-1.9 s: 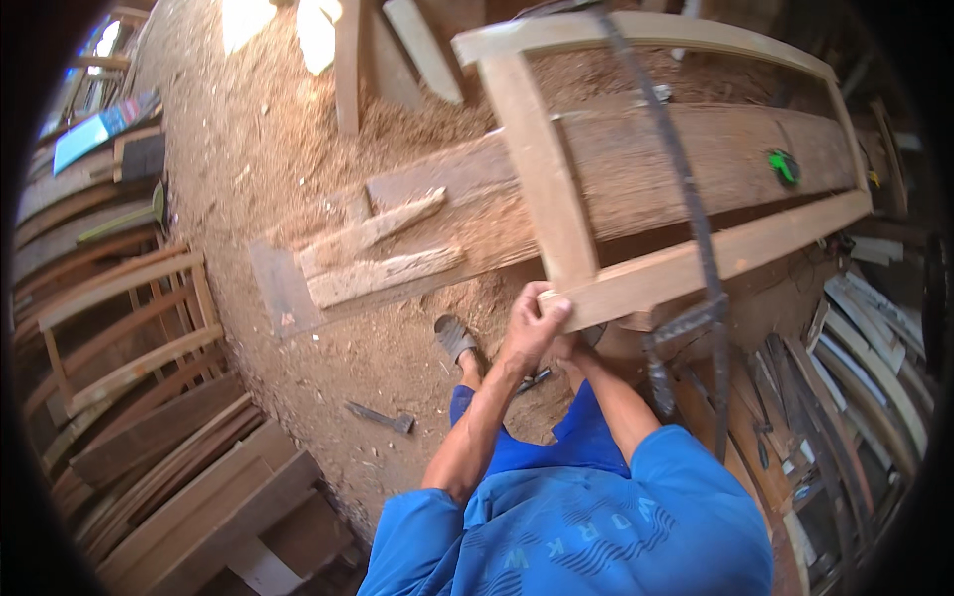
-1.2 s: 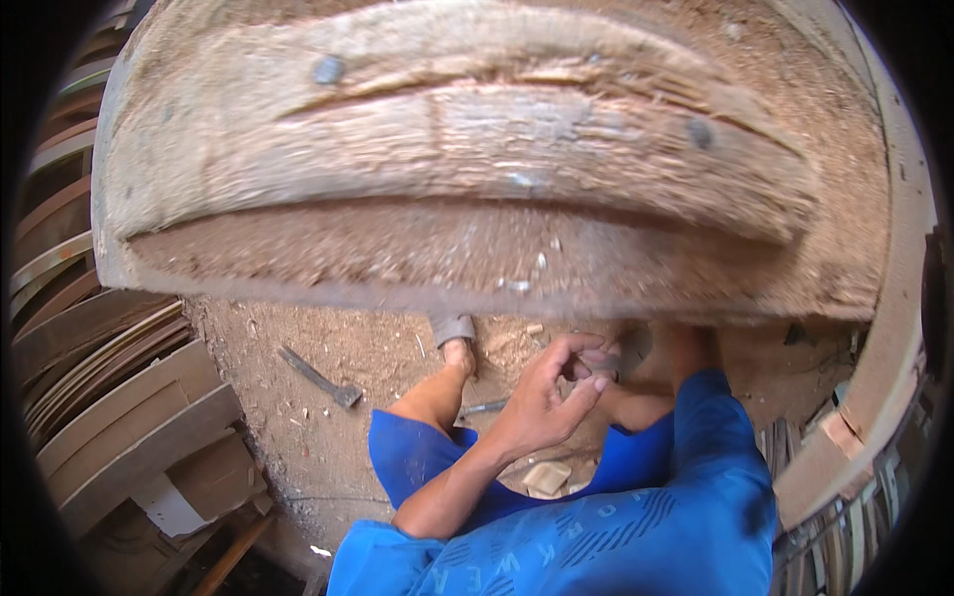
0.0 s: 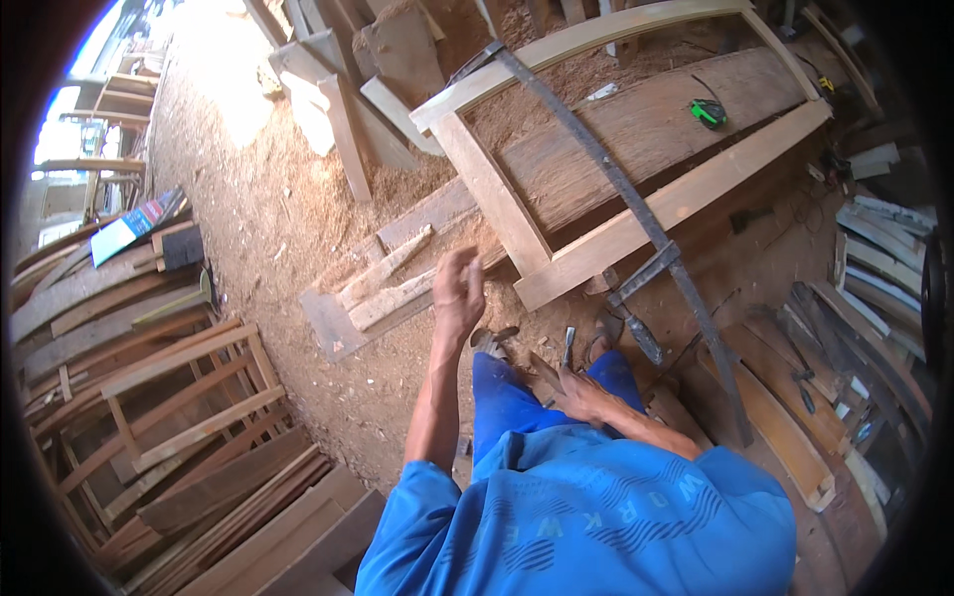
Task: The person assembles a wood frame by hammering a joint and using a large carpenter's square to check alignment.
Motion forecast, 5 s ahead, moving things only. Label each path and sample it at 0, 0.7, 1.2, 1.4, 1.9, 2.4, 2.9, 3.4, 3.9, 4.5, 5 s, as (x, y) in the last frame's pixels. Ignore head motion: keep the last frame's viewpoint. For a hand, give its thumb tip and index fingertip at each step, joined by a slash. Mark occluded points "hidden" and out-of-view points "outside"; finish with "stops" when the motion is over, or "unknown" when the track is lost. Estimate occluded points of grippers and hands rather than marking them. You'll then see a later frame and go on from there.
hammer with wooden handle: (534, 367) (506, 360) (505, 345) (475, 388) (531, 337) (562, 364) (568, 287) (558, 277) (582, 286) (450, 189) (489, 231)
left hand: (479, 263)/(476, 251) (566, 263)/(557, 247) (563, 263)/(552, 252) (562, 266)/(552, 252) (567, 268)/(558, 255) (516, 241)/(513, 240) (539, 294)/(539, 284) (541, 293)/(542, 280) (543, 284)/(536, 289) (543, 271)/(531, 273) (546, 290)/(552, 276)
right hand: (560, 400)/(563, 381) (520, 394)/(534, 389) (512, 383)/(526, 381) (502, 411)/(515, 406) (544, 374)/(558, 372) (535, 419)/(542, 413) (588, 317)/(592, 296) (585, 307)/(585, 287) (590, 328)/(606, 313) (471, 223)/(470, 187) (507, 271)/(511, 249)

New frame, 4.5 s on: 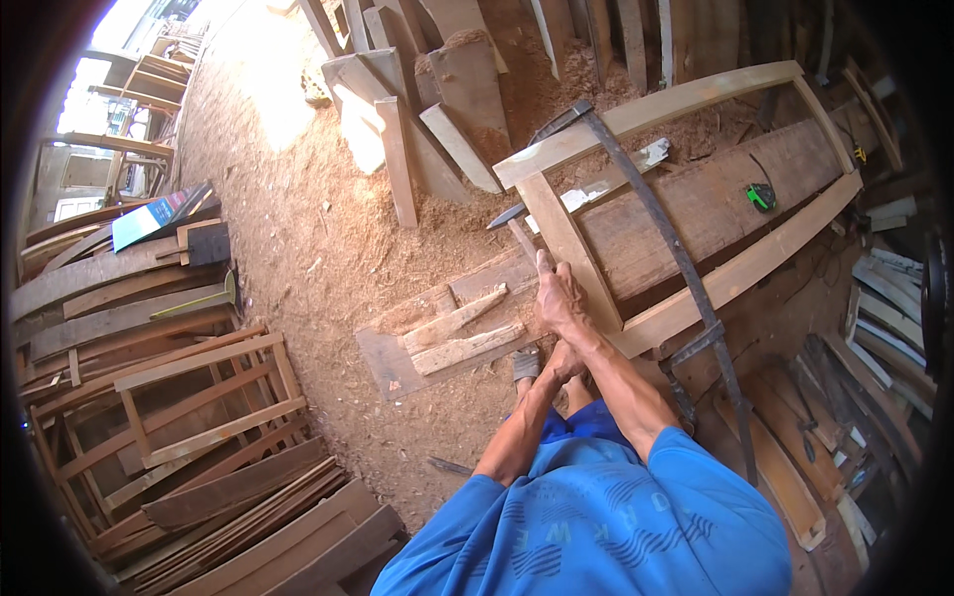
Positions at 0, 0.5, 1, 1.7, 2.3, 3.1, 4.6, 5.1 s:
hammer with wooden handle: (529, 249) (568, 300) (614, 356) (711, 253) (569, 378) (580, 376) (631, 299) (631, 299)
rectangular wooden frame: (723, 286) (727, 281) (724, 276) (736, 272) (722, 287) (722, 284) (719, 275) (717, 277)
long metal bar clamp: (684, 264) (684, 264) (684, 264) (684, 264) (684, 264) (684, 264) (679, 287) (679, 287)
left hand: (595, 328)/(583, 327) (606, 354)/(611, 340) (593, 350)/(591, 343) (579, 328)/(589, 336) (566, 277)/(546, 229) (567, 278)/(545, 229) (586, 332)/(589, 329) (584, 327)/(582, 332)
right hand: (546, 285)/(548, 249) (582, 341)/(585, 318) (622, 390)/(624, 395) (701, 273)/(723, 254) (596, 421)/(598, 383) (600, 423)/(612, 387) (660, 397)/(669, 399) (656, 384)/(667, 380)

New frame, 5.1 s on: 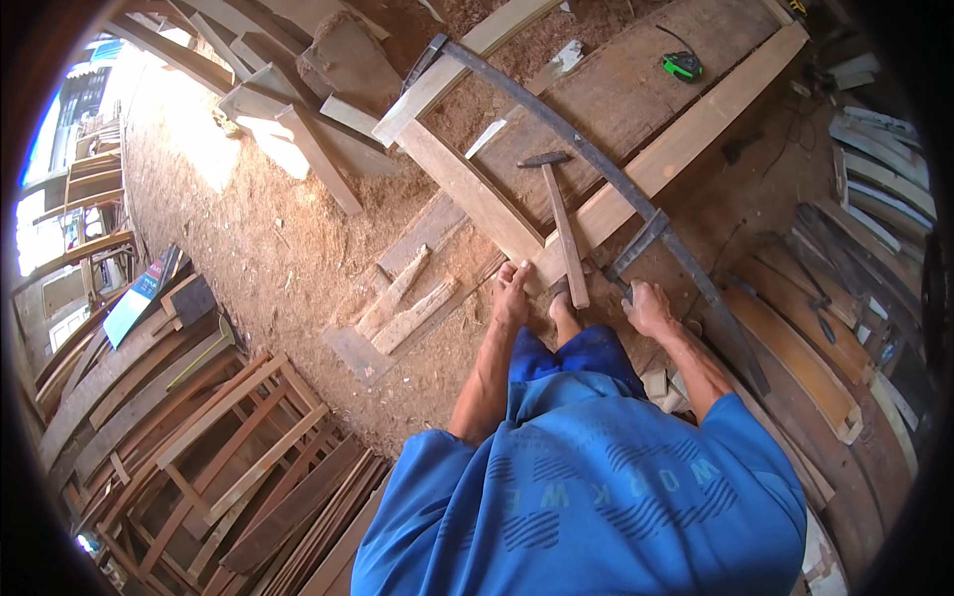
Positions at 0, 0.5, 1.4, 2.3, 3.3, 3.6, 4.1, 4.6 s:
hammer with wooden handle: (560, 218) (560, 218) (560, 218) (560, 218) (560, 218) (560, 218) (561, 213) (507, 197)
long metal bar clamp: (626, 188) (623, 187) (624, 187) (626, 188) (627, 188) (627, 185) (601, 163) (601, 163)
left hand: (525, 261)/(526, 266) (528, 279)/(528, 264) (529, 268)/(532, 266) (525, 264)/(527, 267) (526, 263)/(533, 264) (527, 265)/(533, 264) (533, 263)/(535, 264) (426, 171)/(435, 176)
right hand: (624, 299)/(636, 291) (620, 309)/(630, 299) (622, 302)/(638, 288) (630, 303)/(641, 291) (633, 306)/(641, 298) (629, 314)/(641, 304) (555, 214)/(570, 193) (506, 209)/(508, 203)

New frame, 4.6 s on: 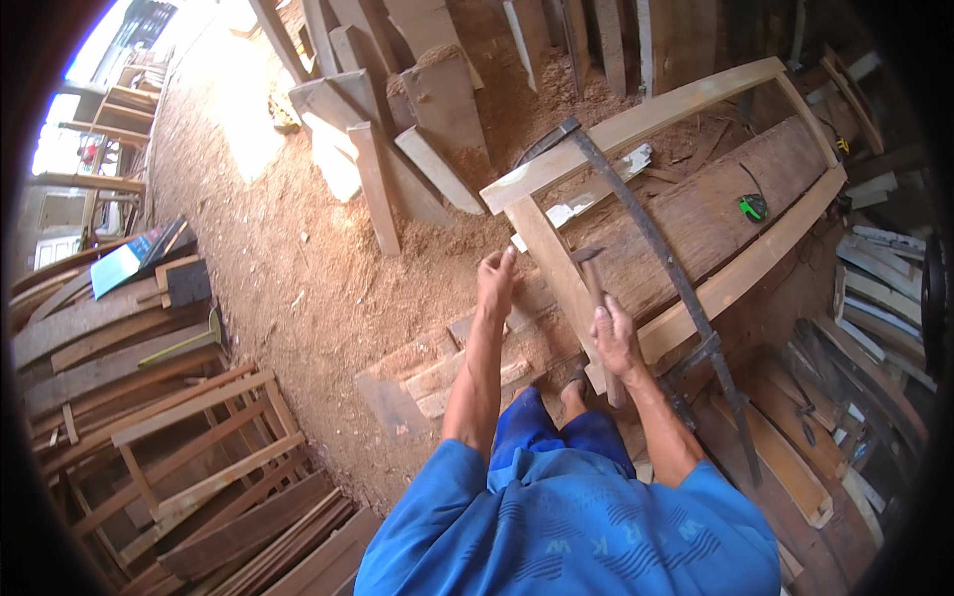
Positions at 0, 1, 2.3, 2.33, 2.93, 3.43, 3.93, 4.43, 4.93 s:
hammer with wooden handle: (596, 298) (552, 238) (626, 320) (626, 320) (626, 320) (638, 309) (652, 344) (635, 347) (634, 358)
long metal bar clamp: (680, 283) (680, 283) (682, 305) (683, 305) (690, 308) stops
left hand: (511, 247)/(513, 253) (514, 210)/(515, 213) (583, 363)/(586, 367) (582, 362)/(585, 366) (581, 371)/(575, 353) (592, 359)/(589, 347) (592, 364)/(591, 353) stops
right hand: (598, 310)/(593, 303) (558, 245)/(563, 229) (663, 412)/(673, 402) (663, 411)/(673, 402) (667, 362)/(670, 346) (634, 319)/(643, 308) (650, 359)/(646, 341) (644, 356)/(642, 329) (642, 365)/(641, 337)

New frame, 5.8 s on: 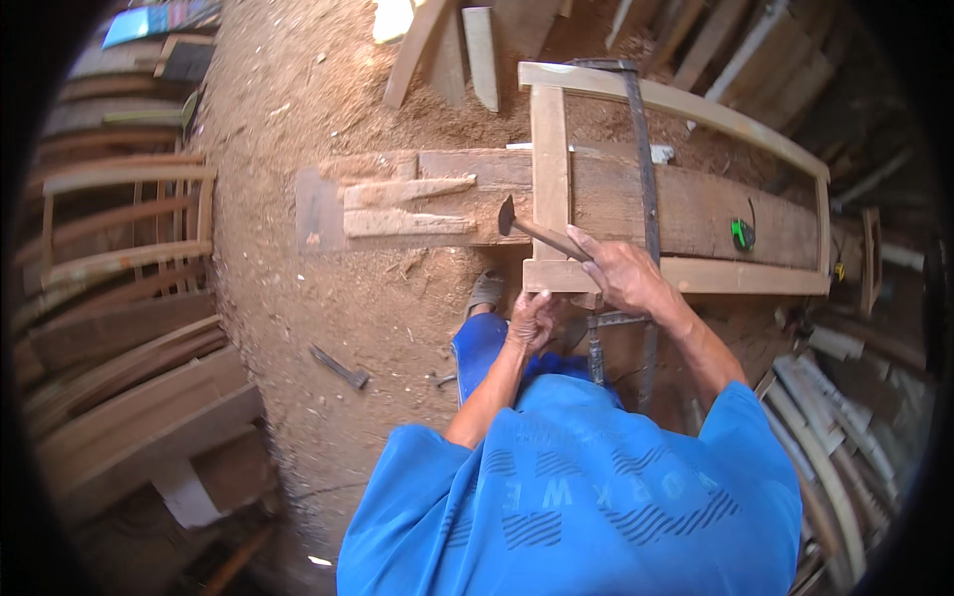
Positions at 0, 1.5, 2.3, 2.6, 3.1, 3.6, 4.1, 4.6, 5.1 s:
hammer with wooden handle: (555, 243) (543, 266) (611, 267) stops
long metal bar clamp: (651, 231) (651, 231) (651, 231) (653, 269) (651, 267) (650, 273) stops
left hand: (547, 292)/(543, 271) (550, 276)/(549, 260) (520, 240)/(539, 265) (529, 262)/(532, 267) (521, 268)/(526, 264) (522, 278)/(529, 265) (528, 266)/(529, 269) stops
right hand: (590, 268)/(574, 228) (579, 301)/(572, 282) (604, 315)/(623, 291) (592, 364)/(604, 353) (571, 362)/(577, 367) (576, 360)/(581, 367) (576, 361)/(574, 364) (577, 354)/(574, 360) (577, 348)/(590, 349)

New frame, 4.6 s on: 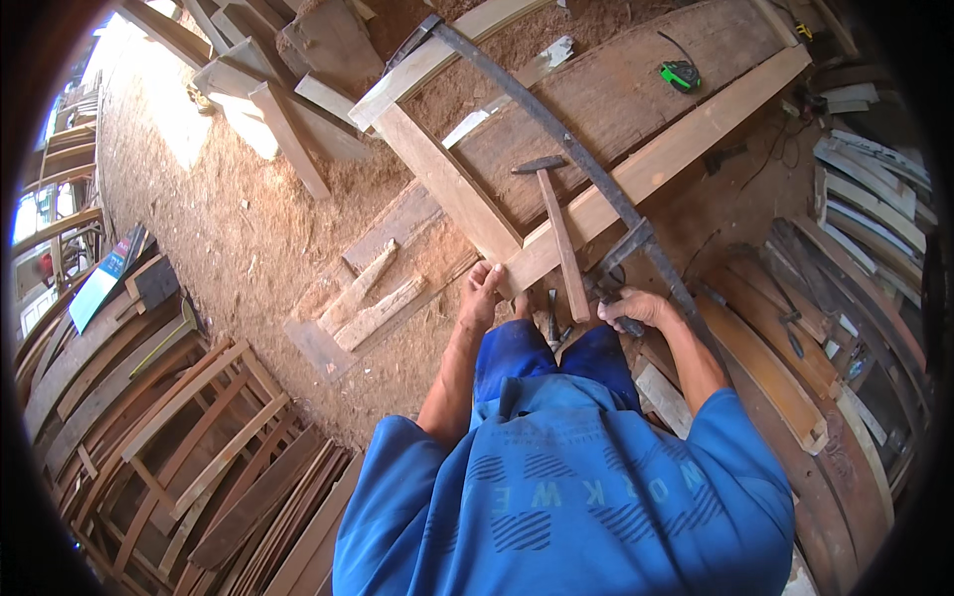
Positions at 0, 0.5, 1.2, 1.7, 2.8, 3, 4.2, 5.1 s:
hammer with wooden handle: (559, 229) (559, 229) (559, 229) (558, 222) (502, 327) (482, 360) (496, 357) (603, 203)
left hand: (499, 266)/(502, 270) (499, 265)/(503, 267) (501, 261)/(508, 266) (468, 243)/(493, 254) (532, 248)/(524, 233) (533, 248)/(525, 235) (524, 255)/(524, 235) (506, 279)/(500, 278)
right hand: (601, 313)/(604, 316) (600, 305)/(615, 295) (608, 303)/(621, 289) (552, 238)/(567, 221) (516, 359)/(518, 326) (509, 375)/(501, 341) (522, 374)/(521, 346) (595, 212)/(613, 183)

